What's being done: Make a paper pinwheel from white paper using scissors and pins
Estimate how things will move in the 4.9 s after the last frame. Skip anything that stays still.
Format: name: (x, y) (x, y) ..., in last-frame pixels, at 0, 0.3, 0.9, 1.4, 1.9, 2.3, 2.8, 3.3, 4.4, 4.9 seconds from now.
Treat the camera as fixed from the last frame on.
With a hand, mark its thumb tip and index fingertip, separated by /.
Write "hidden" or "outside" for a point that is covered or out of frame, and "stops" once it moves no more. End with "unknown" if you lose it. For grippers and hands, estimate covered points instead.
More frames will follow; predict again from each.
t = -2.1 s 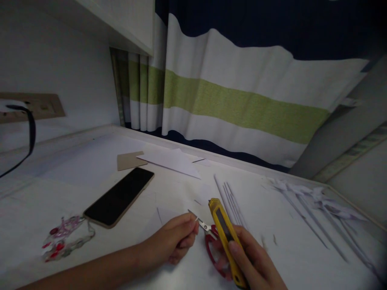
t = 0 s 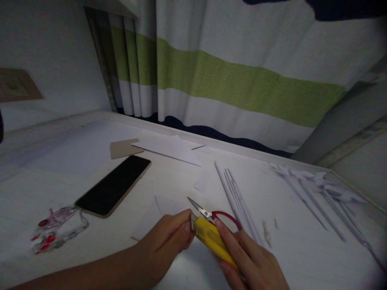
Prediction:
yellow utility knife: (212, 239) (213, 241) (241, 205) (217, 238) (217, 238) (236, 215) (219, 241) (218, 245) (250, 212) (245, 207)
small thin stick: hidden hidden (192, 215) (193, 217) (194, 220) (195, 222) hidden hidden (200, 222) (211, 237)
left hand: (196, 223)/(190, 246) (196, 228)/(188, 251) (194, 218)/(186, 242) (195, 219)/(189, 241) (197, 226)/(186, 250) (196, 221)/(185, 248) (196, 223)/(190, 248) (198, 227)/(188, 252) (203, 223)/(202, 247) (212, 245)/(212, 265)
right hand: (224, 264)/(219, 224) (224, 263)/(223, 227) (248, 223)/(248, 192) (227, 257)/(221, 222) (225, 260)/(219, 225) (246, 237)/(243, 204) (234, 262)/(226, 223) (236, 266)/(222, 225) (229, 235)/(234, 216) (220, 225)/(226, 221)

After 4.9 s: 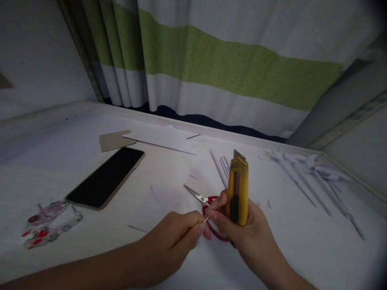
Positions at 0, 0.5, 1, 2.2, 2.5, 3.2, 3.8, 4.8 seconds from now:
yellow utility knife: (238, 190) (232, 195) (258, 191) (218, 221) (219, 218) (222, 204) (221, 207) (217, 215)
left hand: (206, 227)/(207, 245) (206, 230)/(210, 249) (205, 229)/(206, 253) (206, 224)/(207, 247) unknown
right hand: (214, 209)/(220, 204) (207, 224)/(213, 219) (225, 202)/(237, 200) (211, 230)/(210, 223) (213, 225)/(212, 221) (209, 224)/(208, 229) (211, 226)/(212, 232) (209, 229)/(211, 232)

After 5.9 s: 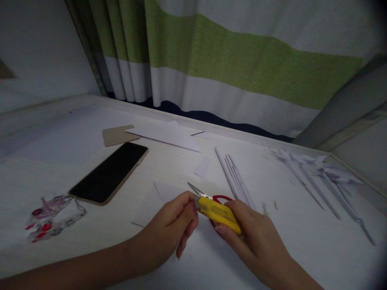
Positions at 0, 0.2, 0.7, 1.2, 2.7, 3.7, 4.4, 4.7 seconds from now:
yellow utility knife: (218, 213) (218, 214) (219, 213) (220, 211) (266, 176) (223, 215) stops
left hand: (198, 204)/(197, 220) (195, 200)/(193, 218) (196, 202)/(192, 221) (197, 199)/(194, 218) (197, 202)/(193, 222) (199, 200)/(200, 213) (199, 204)/(196, 223) (198, 205)/(194, 226)
right hand: (219, 228)/(218, 210) (218, 227)/(219, 214) (219, 227)/(222, 214) (219, 224)/(220, 210) (247, 187)/(252, 193) (223, 232)/(225, 212) (223, 231)/(225, 212) (226, 227)/(227, 210)

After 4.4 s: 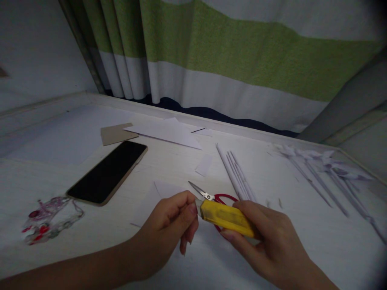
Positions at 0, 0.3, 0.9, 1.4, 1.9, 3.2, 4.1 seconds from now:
yellow utility knife: (227, 217) (227, 216) (229, 218) (228, 218) (228, 218) (229, 213) (254, 192)
small thin stick: hidden hidden (196, 197) (196, 202) (196, 201) (196, 202) (207, 208)
left hand: (199, 205)/(196, 225) (199, 206)/(195, 229) (195, 201)/(200, 214) (198, 205)/(200, 221) (199, 204)/(197, 221) (199, 203)/(200, 220) (204, 212)/(208, 225)
right hand: (225, 233)/(228, 213) (229, 229)/(230, 210) (230, 232)/(230, 209) (229, 234)/(228, 211) (228, 233)/(229, 213) (229, 230)/(229, 207) (224, 210)/(224, 203)

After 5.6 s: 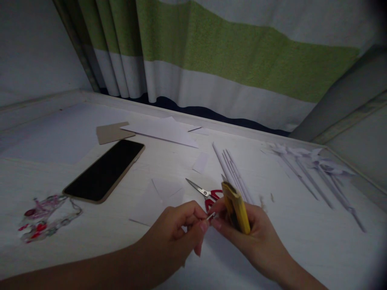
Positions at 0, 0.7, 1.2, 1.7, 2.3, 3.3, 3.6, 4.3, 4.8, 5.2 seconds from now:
yellow utility knife: (236, 208) (240, 208) (246, 199) (220, 214) (221, 214) (225, 213) (259, 184) (238, 208) (231, 221) (240, 215)
small thin stick: (210, 217) (212, 222) (208, 217) hidden hidden hidden (198, 212) (210, 219) (212, 225) (213, 225)
left hand: (208, 224)/(204, 235) (210, 226)/(211, 247) (208, 219)/(208, 241) (198, 203)/(196, 221) (197, 206)/(197, 223) (199, 203)/(196, 221) (203, 214)/(192, 239) (208, 225)/(209, 241) (207, 230)/(210, 242) (210, 231)/(210, 247)
right hand: (212, 222)/(211, 219) (219, 217)/(221, 226) (225, 205)/(231, 215) (215, 225)/(226, 231) (216, 226)/(229, 228) (221, 226)/(232, 221) (247, 192)/(260, 206) (217, 219)/(218, 217) (222, 227)/(220, 234) (221, 217)/(225, 226)

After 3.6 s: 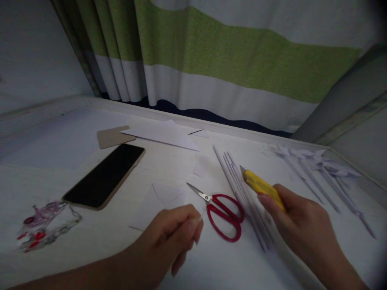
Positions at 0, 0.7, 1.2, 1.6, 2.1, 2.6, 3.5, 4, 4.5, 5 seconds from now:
yellow utility knife: (262, 188) (241, 214) (234, 229) (244, 222) (251, 198) (242, 224) (246, 214) (241, 217) (224, 223) (225, 222)
small thin stick: (200, 220) (212, 226) (214, 232) (216, 233) (213, 228) (215, 231) (207, 216) (201, 212) hidden hidden
left hand: (205, 222)/(194, 249) (210, 233)/(212, 249) (209, 237)/(212, 251) (213, 239)/(213, 256) (211, 233)/(212, 251) (210, 238)/(212, 254) (208, 222)/(207, 237) (204, 213)/(206, 226) (200, 212)/(199, 229) (202, 212)/(199, 232)
right hand: (251, 197)/(264, 211) (219, 226)/(221, 224) (224, 235)/(223, 243) (224, 224)/(228, 234) (229, 209)/(233, 217) (228, 235)/(226, 237) (226, 219)/(235, 234) (222, 227)/(224, 228) (218, 238)/(231, 236) (220, 237)/(233, 233)

